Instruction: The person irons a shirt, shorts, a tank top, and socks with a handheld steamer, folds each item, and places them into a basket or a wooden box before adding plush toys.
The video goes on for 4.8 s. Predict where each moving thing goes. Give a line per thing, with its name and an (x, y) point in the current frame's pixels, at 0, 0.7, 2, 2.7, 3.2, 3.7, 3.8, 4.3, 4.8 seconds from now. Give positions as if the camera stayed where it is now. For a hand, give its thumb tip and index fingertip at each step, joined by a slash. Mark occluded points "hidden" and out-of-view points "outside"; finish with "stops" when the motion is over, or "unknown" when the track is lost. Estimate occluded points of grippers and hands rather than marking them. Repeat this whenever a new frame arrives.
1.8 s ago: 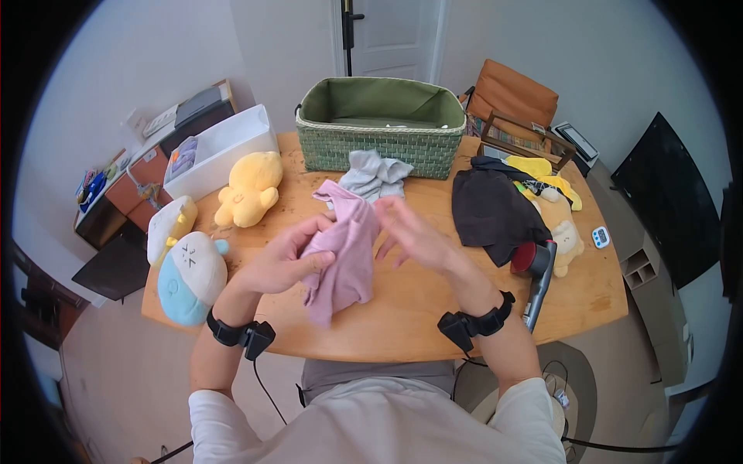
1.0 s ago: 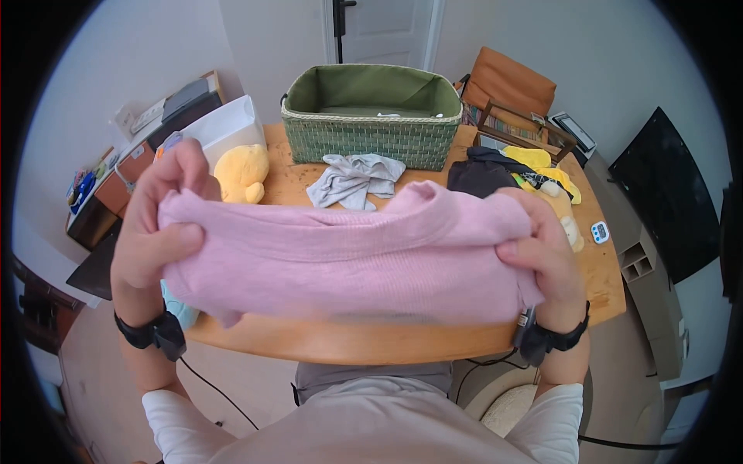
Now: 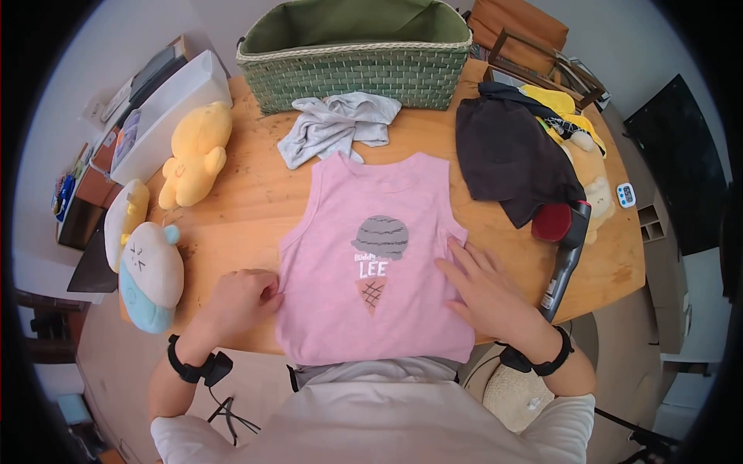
pink tank top: (374, 264) (369, 265) (372, 251) (370, 242) (366, 242) (369, 243) (370, 244) (371, 256) (371, 256)
grey and red handheld steamer: (565, 247) (565, 247) (567, 249) (566, 251) (563, 248) (536, 247) (533, 247) (413, 283) (440, 325)
light grey garment: (339, 126) (345, 117) (262, 133) stops
left hand: (281, 300)/(268, 297) (340, 180)/(348, 163) (378, 131)/(363, 128) (327, 138)/(312, 133) (261, 225)/(250, 231) (294, 349)/(290, 336) (295, 348)/(297, 335) (289, 344)/(291, 333) (313, 339)/(308, 315)
right hand: (453, 307)/(443, 266) (568, 293)/(573, 295) (554, 270)/(553, 276) (555, 271)/(552, 275) (555, 271)/(553, 275) (529, 290)/(544, 266) (523, 296)/(538, 269) (455, 338)/(465, 296) (478, 381)/(488, 338)

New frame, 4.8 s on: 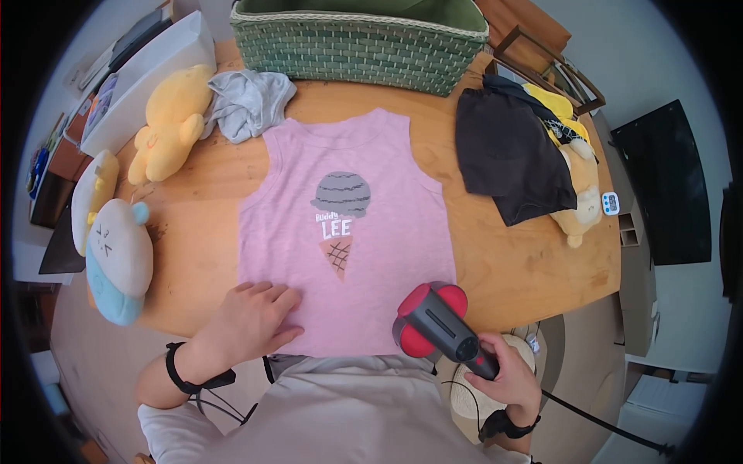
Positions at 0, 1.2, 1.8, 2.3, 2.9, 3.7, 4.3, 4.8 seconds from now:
grey and red handheld steamer: (441, 327) (430, 209) (413, 202) (385, 131) (387, 113) (546, 135) (477, 139) (419, 145)
left hand: (295, 333)/(291, 308) (419, 348)/(414, 337) (429, 344)/(429, 335) (430, 354)/(427, 348) (430, 368)/(427, 361) (448, 244)/(448, 157) (322, 258)/(328, 220) (302, 265)/(312, 239)
right hand: (465, 377)/(475, 335) (443, 268)/(450, 234) (435, 260)/(441, 228) (400, 173)/(406, 156) (400, 158)/(406, 144) (546, 190)/(535, 166) (483, 196)/(483, 170) (432, 203)/(438, 173)

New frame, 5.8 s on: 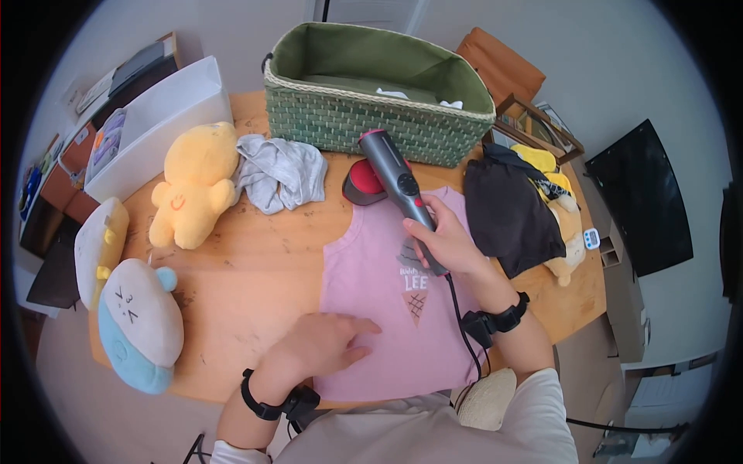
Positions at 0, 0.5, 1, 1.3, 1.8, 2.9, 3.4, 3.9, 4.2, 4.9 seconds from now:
grey and red handheld steamer: (394, 181) (430, 240) (434, 302) (445, 352) (483, 384) (386, 265) (369, 254) (351, 326) (349, 363) (390, 404)
left hand: (364, 354)/(373, 333) (352, 341)/(355, 312) (325, 283)/(353, 249) (325, 283)/(353, 247) (314, 292)/(330, 258) (304, 256)/(308, 235) (307, 255)/(310, 248) (307, 252)/(311, 250) (307, 253)/(312, 252) (318, 265)/(316, 259)
right hand: (406, 226)/(410, 202) (445, 293)/(444, 262) (455, 350)/(452, 311) (472, 396)/(467, 359) (509, 420)/(504, 385) (414, 325)/(414, 286) (394, 310)/(396, 274) (393, 373)/(387, 332) (395, 405)/(388, 363) (432, 433)/(413, 396)

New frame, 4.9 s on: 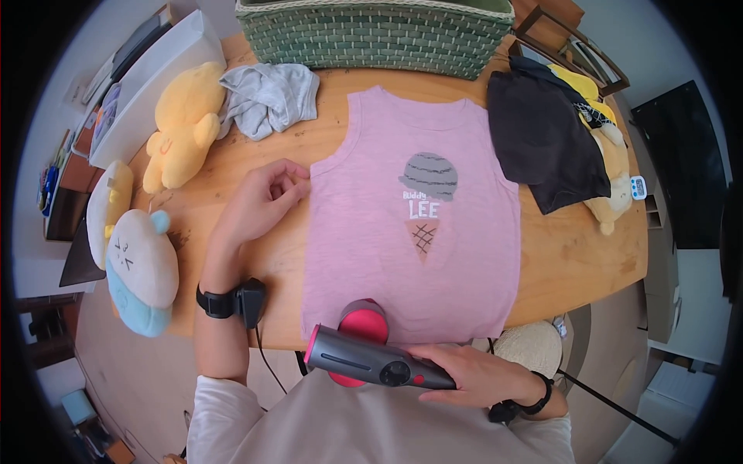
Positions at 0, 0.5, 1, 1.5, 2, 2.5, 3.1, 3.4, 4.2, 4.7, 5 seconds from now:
pink tank top: (414, 220) (414, 220) (414, 220) (414, 220) (414, 220) (414, 220) (414, 220) (395, 220) (408, 230) (453, 225) (468, 238)
grey and red handheld steamer: (369, 357) (486, 264) (530, 239) (566, 230) (566, 218) (569, 211) (569, 218) stops
left hand: (305, 188)/(306, 182) (307, 206)/(300, 204) (283, 197)/(272, 201) (285, 194)/(272, 200) (284, 195)/(272, 196) (284, 195)/(278, 172) (282, 220)/(269, 218) (294, 331)/(277, 328) (292, 211)/(274, 217) (375, 125)/(361, 141) (493, 176)/(487, 169)
right hand: (423, 397)/(409, 348) (500, 358)/(505, 291) (520, 310)/(527, 267) (564, 278)/(551, 258) (573, 246)/(572, 248) (566, 257)/(585, 243) (413, 349)/(415, 343) (394, 352)/(395, 341) (327, 368)/(326, 353) (456, 336)/(468, 341) (501, 341)/(510, 347)

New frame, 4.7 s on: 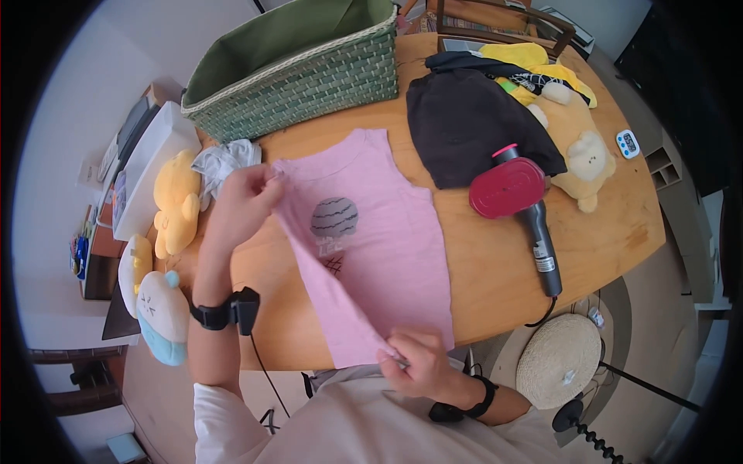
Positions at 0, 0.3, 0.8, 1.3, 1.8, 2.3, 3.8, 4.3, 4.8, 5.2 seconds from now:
pink tank top: (369, 249) (398, 257) (396, 248) (395, 243) (335, 249) (328, 256) (325, 286) (318, 293) (326, 300) (320, 295)
left hand: (280, 184)/(276, 198) (405, 191)/(400, 186) (345, 165)/(361, 136) (352, 137)/(339, 128) (282, 153)/(272, 147) (304, 327)/(312, 288) (314, 384)/(310, 374) (304, 380)/(302, 376) (291, 333)/(287, 328) (317, 375)/(318, 353)
right hand: (380, 353)/(396, 357) (451, 355)/(465, 361) (436, 330)/(446, 325) (429, 333)/(440, 328) (378, 358)/(377, 345) (392, 361)/(370, 341) (417, 366)/(384, 350) (391, 361)/(377, 348) (381, 314)/(376, 294) (388, 359)/(362, 325)

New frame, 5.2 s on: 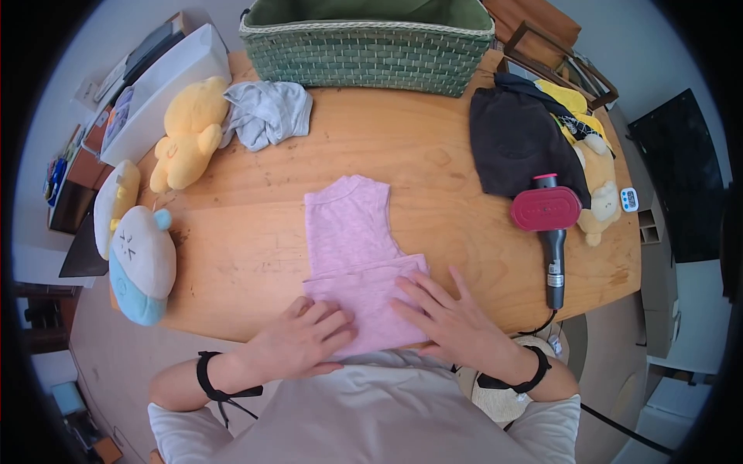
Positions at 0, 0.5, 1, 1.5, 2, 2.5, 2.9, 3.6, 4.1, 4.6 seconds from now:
pink tank top: (360, 269) (369, 303) (368, 305) (370, 313) (354, 289) (382, 211) (394, 212) (386, 248) (545, 17) (406, 115)
green woven basket: (367, 41) (367, 41) (367, 41) (367, 41) (367, 41) (367, 41) (362, 29) (358, 70) (346, 74) (362, 73)
left hand: (336, 358)/(345, 334) (335, 366)/(336, 354) (313, 291)/(304, 273) (335, 321)/(344, 298) (364, 274)/(389, 256) (376, 153)/(395, 129) (361, 42)/(363, 8) (384, 117)/(353, 102) (364, 170)/(352, 142) (365, 168)/(351, 141)
right hand: (416, 346)/(400, 308) (434, 354)/(431, 339) (430, 313)/(431, 288) (387, 301)/(385, 253) (375, 309)/(367, 232) (400, 243)/(383, 208) (401, 222)/(389, 196) (416, 264)/(385, 226) (597, 7)/outside (402, 119)/(387, 79)

